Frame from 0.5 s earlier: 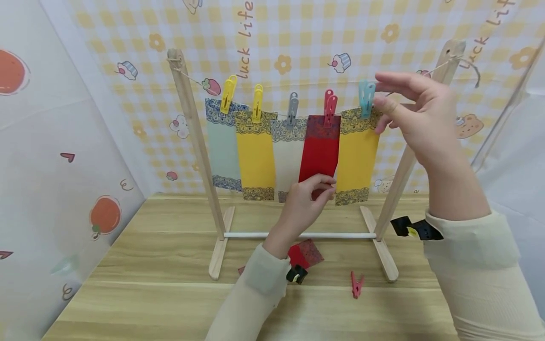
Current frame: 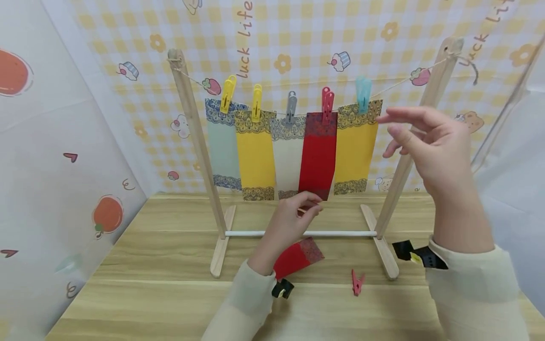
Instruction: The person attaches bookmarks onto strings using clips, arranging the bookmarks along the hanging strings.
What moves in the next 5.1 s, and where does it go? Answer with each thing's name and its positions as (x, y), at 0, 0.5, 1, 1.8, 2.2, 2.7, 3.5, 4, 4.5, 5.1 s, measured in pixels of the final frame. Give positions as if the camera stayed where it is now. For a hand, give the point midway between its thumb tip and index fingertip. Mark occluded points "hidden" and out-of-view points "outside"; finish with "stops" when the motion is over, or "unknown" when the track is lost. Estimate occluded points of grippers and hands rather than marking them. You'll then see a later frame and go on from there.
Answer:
red plastic clip: (357, 282) (357, 282) (357, 282) (357, 281) (357, 283) (356, 283) (362, 276) (361, 265) (358, 254) (357, 243)
left hand: (320, 207) (290, 224) (274, 235) (266, 257) (268, 263) (269, 268) (269, 268) (271, 268) (271, 263) (273, 259)
right hand: (387, 119) (374, 186) (363, 230) (353, 268) (352, 276) (349, 281) (352, 273) (352, 259) (349, 247) (351, 237)

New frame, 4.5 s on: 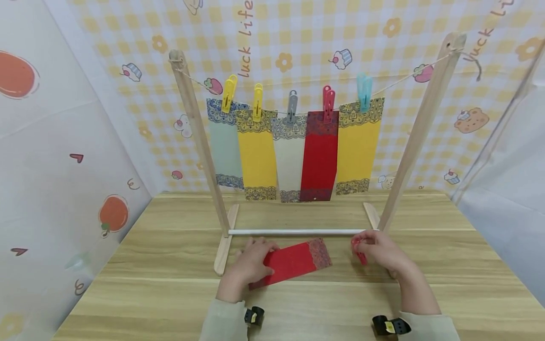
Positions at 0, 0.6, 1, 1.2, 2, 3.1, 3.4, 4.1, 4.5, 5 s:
red bookmark with patterned ends: (290, 262) (290, 263) (292, 262) (293, 261) (306, 249) (335, 222) (341, 215) (360, 189) (373, 169) (380, 157)
red plastic clip: (360, 252) (360, 241) (364, 236) (366, 231) (370, 224) (384, 187) (388, 174) (395, 139) (414, 109) (424, 71)
left hand: (274, 262) (276, 258) (278, 257) (280, 257) (292, 250) (313, 229) (317, 222) (332, 203) (341, 188) (351, 178)
right hand: (352, 246) (353, 236) (359, 228) (361, 223) (363, 214) (382, 180) (386, 166) (393, 130) (416, 99) (423, 59)

